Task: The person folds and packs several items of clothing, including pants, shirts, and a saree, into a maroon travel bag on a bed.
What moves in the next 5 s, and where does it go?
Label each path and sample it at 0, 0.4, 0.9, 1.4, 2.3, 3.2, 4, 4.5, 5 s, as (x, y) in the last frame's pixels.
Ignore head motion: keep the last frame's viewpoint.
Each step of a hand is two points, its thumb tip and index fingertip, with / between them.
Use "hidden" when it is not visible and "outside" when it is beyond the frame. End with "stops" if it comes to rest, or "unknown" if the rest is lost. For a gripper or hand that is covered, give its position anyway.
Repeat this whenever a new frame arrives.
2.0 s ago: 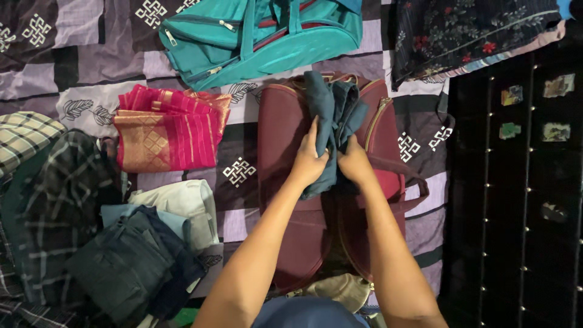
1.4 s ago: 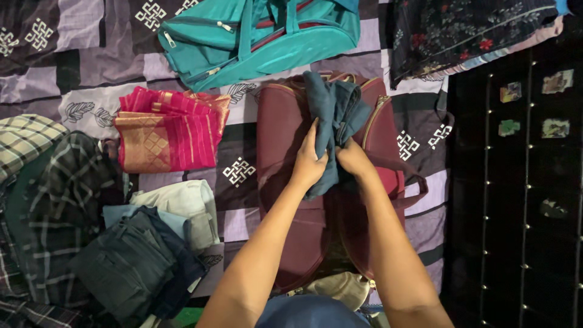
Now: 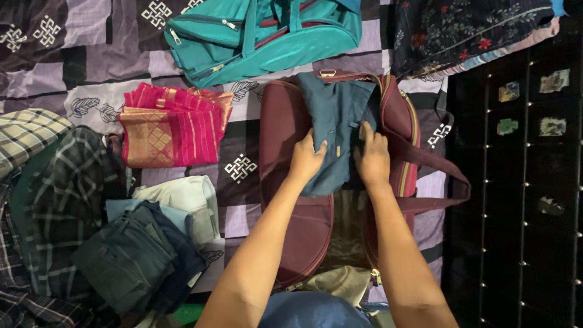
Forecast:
dark teal folded pants: (335, 132) (340, 134) (337, 128) (334, 126) (317, 125) (321, 119) (321, 108) stops
maroon travel bag: (337, 185) (336, 188) (330, 187) (329, 189) (322, 187) (324, 180) (326, 177) (323, 185) (306, 197)
left hand: (325, 140)/(320, 127) (342, 139)/(335, 128) (338, 160)/(333, 136) (325, 158)/(323, 146) (305, 151)/(297, 139) (319, 145)/(310, 137) (322, 146)/(324, 128) (306, 174)/(298, 153) (259, 234)/(243, 213)
right hand: (358, 148)/(367, 122) (377, 136)/(378, 122) (331, 144)/(344, 127) (333, 140)/(336, 131) (305, 157)/(303, 135) (305, 153)/(304, 137) (329, 142)/(333, 119) (323, 168)/(331, 147) (304, 226)/(311, 206)

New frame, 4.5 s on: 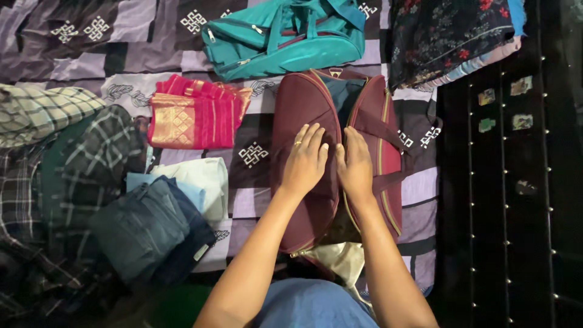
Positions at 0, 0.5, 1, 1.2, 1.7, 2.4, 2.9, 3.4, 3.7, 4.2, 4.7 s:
left hand: (325, 147)/(320, 130) (284, 182)/(273, 164) (238, 225)/(222, 204) (213, 237)/(196, 219) (139, 266)/(119, 248) (84, 281)/(63, 265) (81, 276)/(59, 264) (82, 272)/(59, 262) (83, 271)/(60, 262) (88, 260)/(67, 250) (104, 246)/(88, 234)
right hand: (339, 145)/(348, 128) (323, 178)/(332, 159) (278, 212)/(284, 191) (251, 223)/(254, 201) (167, 254)/(165, 233) (104, 265)/(95, 246) (97, 259)/(86, 239) (97, 254)/(82, 234) (94, 253)/(79, 233) (94, 247)/(79, 226) (122, 234)/(113, 211)

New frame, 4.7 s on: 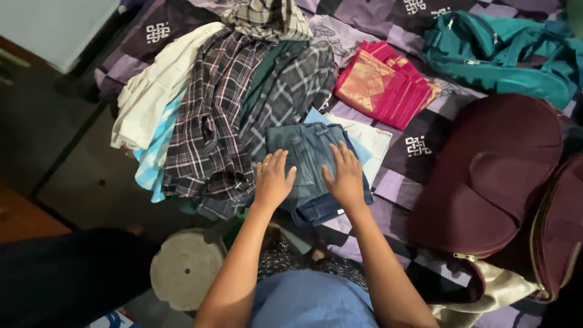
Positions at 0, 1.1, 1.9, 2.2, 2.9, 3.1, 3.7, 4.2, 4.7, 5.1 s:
grey-blue folded jeans: (307, 161) (310, 164) (313, 170) (320, 166) (369, 172) (384, 176) (422, 191) (442, 199) (449, 197) (461, 191)
left hand: (294, 169)/(285, 152) (290, 165)/(278, 148) (300, 172)/(292, 141) (306, 169)/(306, 139) (355, 181)/(360, 139) (368, 184)/(376, 143) (401, 196)/(414, 153) (420, 201)/(439, 159) (427, 199)/(448, 157) (437, 192)/(463, 151)
right hand: (324, 168)/(334, 145) (330, 165)/(348, 146) (323, 171)/(343, 141) (329, 168)/(343, 139) (374, 179)/(398, 145) (389, 183)/(416, 148) (426, 196)/(461, 162) (445, 205)/(483, 171) (451, 204)/(491, 171) (464, 200)/(507, 167)

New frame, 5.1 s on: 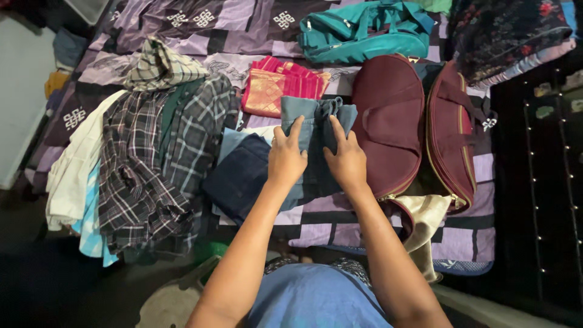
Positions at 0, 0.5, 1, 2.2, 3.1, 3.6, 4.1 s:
grey-blue folded jeans: (316, 146) (332, 136) (350, 127) (398, 108) (413, 92) (421, 89) (428, 85)
left hand: (305, 154)/(300, 116) (320, 144)/(319, 105) (337, 135)/(339, 97) (381, 116)/(388, 80) (396, 100)/(405, 66) (405, 96)/(414, 63) (413, 92)/(422, 60)
right hand: (325, 152)/(334, 116) (340, 143)/(352, 108) (359, 134)/(372, 100) (404, 117)/(421, 84) (416, 101)/(433, 72) (425, 97)/(442, 69) (433, 92)/(450, 65)

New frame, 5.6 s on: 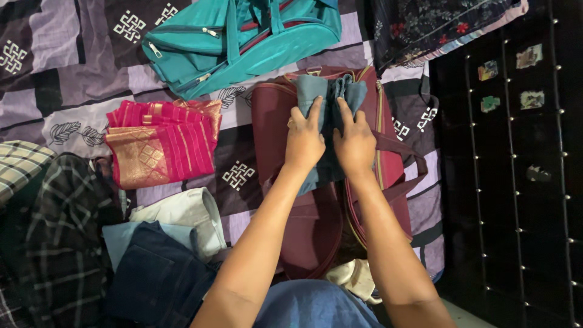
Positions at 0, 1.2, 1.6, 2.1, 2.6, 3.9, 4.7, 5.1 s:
grey-blue folded jeans: (330, 128) (328, 127) (327, 130) (329, 130) (328, 127) (334, 130) (341, 125) (345, 121)
left hand: (320, 137)/(319, 96) (323, 134)/(303, 106) (322, 134)/(306, 107) (321, 136)/(307, 111) (326, 135)/(295, 105) (320, 135)/(303, 107) (326, 142)/(327, 136) (331, 148)/(334, 134)
right hand: (336, 132)/(341, 98) (329, 134)/(352, 116) (328, 135)/(347, 121) (327, 134)/(337, 133) (328, 132)/(337, 119) (362, 146)/(367, 117) (338, 149)/(355, 123) (347, 151)/(361, 121)

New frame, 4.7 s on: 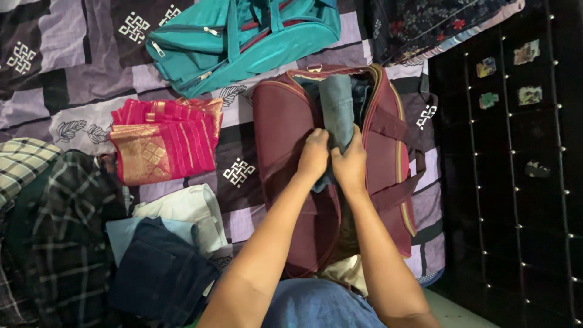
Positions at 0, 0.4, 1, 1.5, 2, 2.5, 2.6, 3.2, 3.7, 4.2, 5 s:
grey-blue folded jeans: (339, 123) (343, 119) (346, 120) (331, 123) (308, 128) (303, 124) (300, 124) (299, 122) (309, 123) (318, 126) (318, 126)
left hand: (325, 141)/(327, 135) (330, 147)/(333, 133) (331, 144)/(325, 139) (284, 148)/(284, 139) (270, 145)/(269, 134) (272, 149)/(275, 134) (271, 149)/(274, 134) (278, 147)/(278, 132) (287, 148)/(289, 134) (314, 149)/(291, 118) (300, 196)/(281, 170)
right hand: (337, 147)/(354, 122) (346, 149)/(360, 120) (352, 147)/(365, 118) (332, 143)/(343, 115) (272, 155)/(278, 131) (291, 150)/(292, 109) (290, 142)/(285, 107) (289, 143)/(312, 98) (298, 142)/(318, 99) (335, 149)/(342, 119) (331, 181)/(348, 158)

